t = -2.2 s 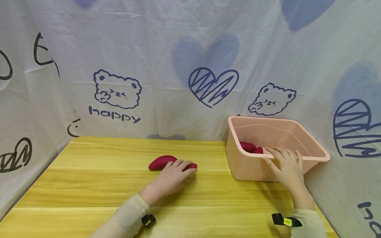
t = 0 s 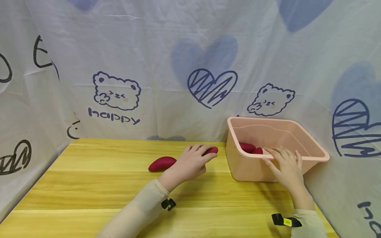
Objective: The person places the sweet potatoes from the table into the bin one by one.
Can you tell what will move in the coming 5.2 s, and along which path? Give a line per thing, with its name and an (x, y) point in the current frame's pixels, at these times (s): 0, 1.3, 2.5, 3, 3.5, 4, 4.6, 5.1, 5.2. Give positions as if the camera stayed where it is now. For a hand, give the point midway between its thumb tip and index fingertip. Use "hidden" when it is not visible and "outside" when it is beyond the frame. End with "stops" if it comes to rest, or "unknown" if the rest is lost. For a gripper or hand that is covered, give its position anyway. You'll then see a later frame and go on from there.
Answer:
purple-red sweet potato: (207, 152) (230, 136) (246, 130) (254, 131) (258, 131) (259, 133) (258, 135) (257, 137) hidden
left hand: (209, 157) (231, 141) (247, 133) (254, 134) (258, 135) (258, 136) stops

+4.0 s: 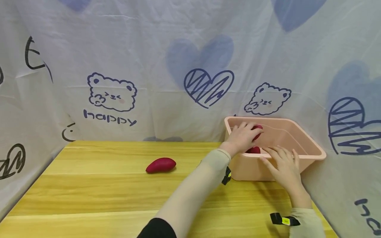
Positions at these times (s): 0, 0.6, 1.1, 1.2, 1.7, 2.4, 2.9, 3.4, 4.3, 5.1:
left hand: (255, 136) (255, 137) (254, 138) (254, 138) (254, 138) (252, 134) (247, 133) (241, 135) (229, 139) (211, 149)

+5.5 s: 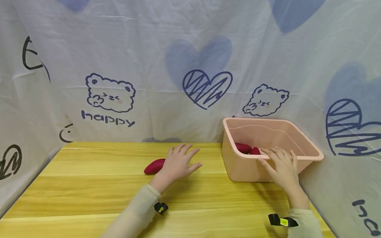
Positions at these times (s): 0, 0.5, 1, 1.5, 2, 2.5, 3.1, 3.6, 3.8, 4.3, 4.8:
purple-red sweet potato: (158, 166) (158, 166) (161, 167) (164, 167) (164, 167) (164, 167) (165, 165) (168, 161) (170, 160) (174, 160) (181, 160)
left hand: (199, 155) (188, 160) (181, 162) (174, 163) (172, 164) (171, 162) (171, 161) (174, 159) (175, 159) (180, 159) (186, 160)

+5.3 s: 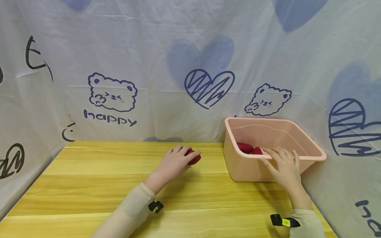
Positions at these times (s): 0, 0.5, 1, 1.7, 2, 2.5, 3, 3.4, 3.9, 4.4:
purple-red sweet potato: (190, 157) (198, 153) (205, 146) (217, 136) (223, 133) (233, 129) (241, 126) (248, 126) (256, 130) (259, 132)
left hand: (195, 157) (202, 153) (209, 146) (220, 138) (225, 135) (234, 130) (242, 129) (248, 129) (254, 129) (257, 130)

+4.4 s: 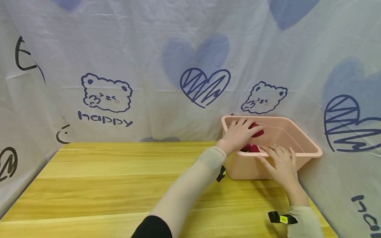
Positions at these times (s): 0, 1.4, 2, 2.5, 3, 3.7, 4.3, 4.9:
purple-red sweet potato: (255, 130) (250, 147) stops
left hand: (253, 129) (253, 128) (251, 130) (248, 130) (246, 130) (234, 133) (217, 142) (196, 154)

